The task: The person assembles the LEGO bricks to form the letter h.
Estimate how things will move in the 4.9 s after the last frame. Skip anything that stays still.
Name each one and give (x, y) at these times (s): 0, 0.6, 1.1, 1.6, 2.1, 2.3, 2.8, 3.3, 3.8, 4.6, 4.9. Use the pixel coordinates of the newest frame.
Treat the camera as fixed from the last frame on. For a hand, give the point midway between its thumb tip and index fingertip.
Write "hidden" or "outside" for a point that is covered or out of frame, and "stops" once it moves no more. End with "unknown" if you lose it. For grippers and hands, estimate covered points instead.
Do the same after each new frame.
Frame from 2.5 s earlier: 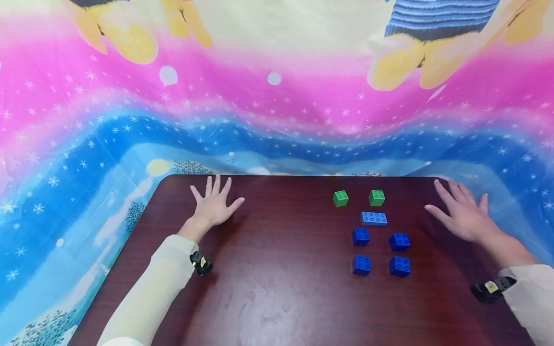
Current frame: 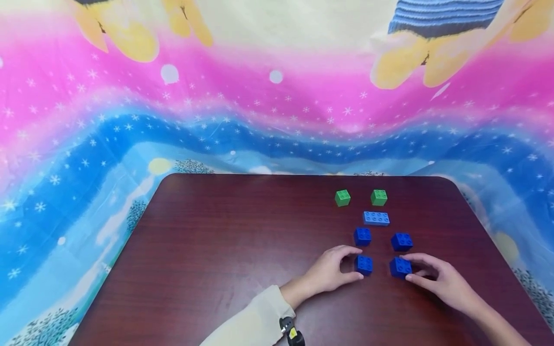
dark blue square LEGO brick: (364, 265) (364, 266) (364, 265) (358, 264) (334, 259) (325, 259) (316, 259) (316, 259) (317, 260) (316, 264) (317, 264)
dark blue square LEGO brick: (400, 267) (400, 268) (400, 267) (400, 268) (399, 268) (399, 268) (394, 268) (367, 260) (338, 255) (319, 253) (318, 252)
left hand: (367, 264) (367, 264) (367, 264) (360, 265) (336, 260) (327, 260) (317, 260) stops
right hand: (408, 267) (406, 264) (407, 264) (407, 265) (407, 265) (407, 265) (401, 264) (373, 257) (344, 254) (324, 253) (323, 252)

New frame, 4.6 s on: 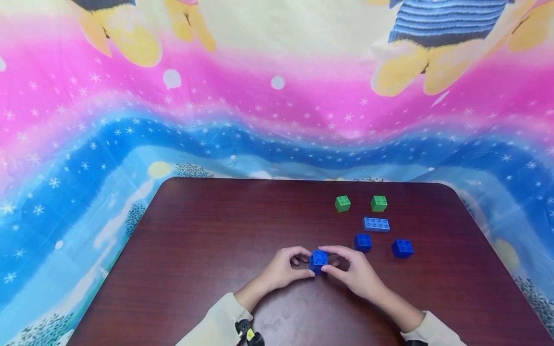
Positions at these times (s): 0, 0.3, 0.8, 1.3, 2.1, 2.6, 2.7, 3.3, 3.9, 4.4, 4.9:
dark blue square LEGO brick: (319, 259) (319, 258) (318, 258) (318, 257) (318, 258) (318, 258) (318, 257) (318, 259) (317, 258) (317, 258) (308, 256)
right hand: (324, 258) (323, 257) (322, 258) (322, 255) (320, 258) (320, 259) (319, 259) (320, 258) (321, 258) (341, 254) (379, 244)

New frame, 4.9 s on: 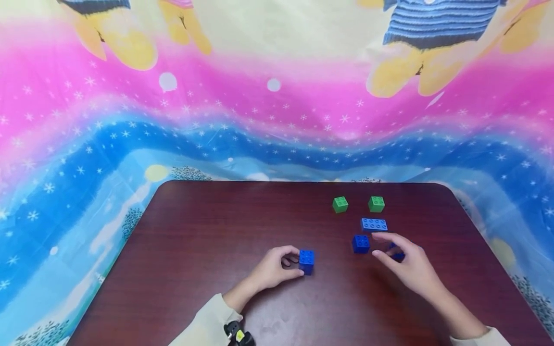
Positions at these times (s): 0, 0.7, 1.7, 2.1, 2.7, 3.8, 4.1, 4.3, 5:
dark blue square LEGO brick: (306, 269) (291, 264) (284, 262) stops
dark blue square LEGO brick: (306, 258) (291, 253) (283, 250) stops
left hand: (306, 267) (290, 262) (284, 259) (281, 248) (299, 235) (363, 249) (364, 245) stops
right hand: (376, 245) (406, 237) (401, 245) stops

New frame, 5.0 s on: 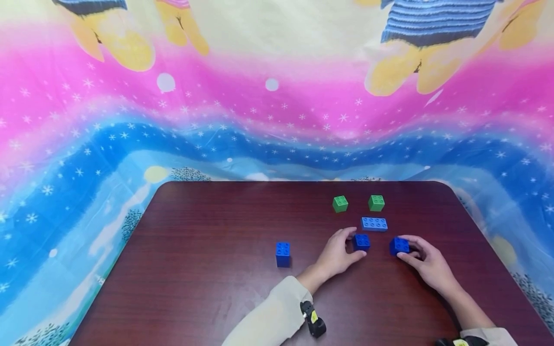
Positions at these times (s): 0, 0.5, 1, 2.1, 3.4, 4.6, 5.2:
dark blue square LEGO brick: (362, 242) (362, 242) (363, 243) (363, 254) (363, 260) stops
dark blue square LEGO brick: (399, 247) (400, 246) (399, 246) (393, 247) (375, 253) (370, 254) (369, 254)
left hand: (365, 241) (362, 241) (364, 243) (363, 255) (364, 262) stops
right hand: (403, 246) (403, 245) (402, 245) (396, 244) (376, 253) (372, 253) (372, 253)

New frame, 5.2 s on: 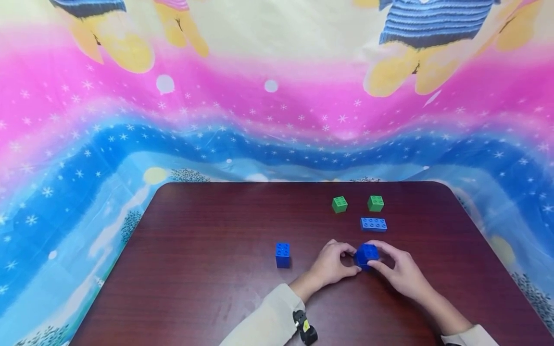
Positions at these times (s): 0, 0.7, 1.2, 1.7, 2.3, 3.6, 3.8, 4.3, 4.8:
left hand: (362, 262) (362, 262) (363, 262) (363, 262) (363, 262) (357, 263) (356, 270) (335, 291) (299, 290)

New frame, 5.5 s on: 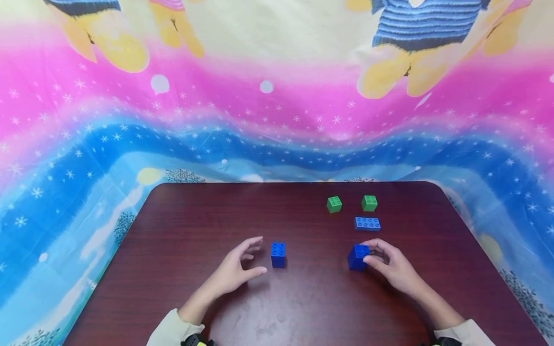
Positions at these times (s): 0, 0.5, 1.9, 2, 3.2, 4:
dark blue square LEGO brick: (356, 264) (356, 264) (319, 262) stops
dark blue square LEGO brick: (360, 253) (361, 253) (321, 250) stops
left hand: (267, 255) (279, 253) (283, 258) stops
right hand: (366, 252) (364, 254) (323, 255) (321, 255) (343, 252) (373, 232)

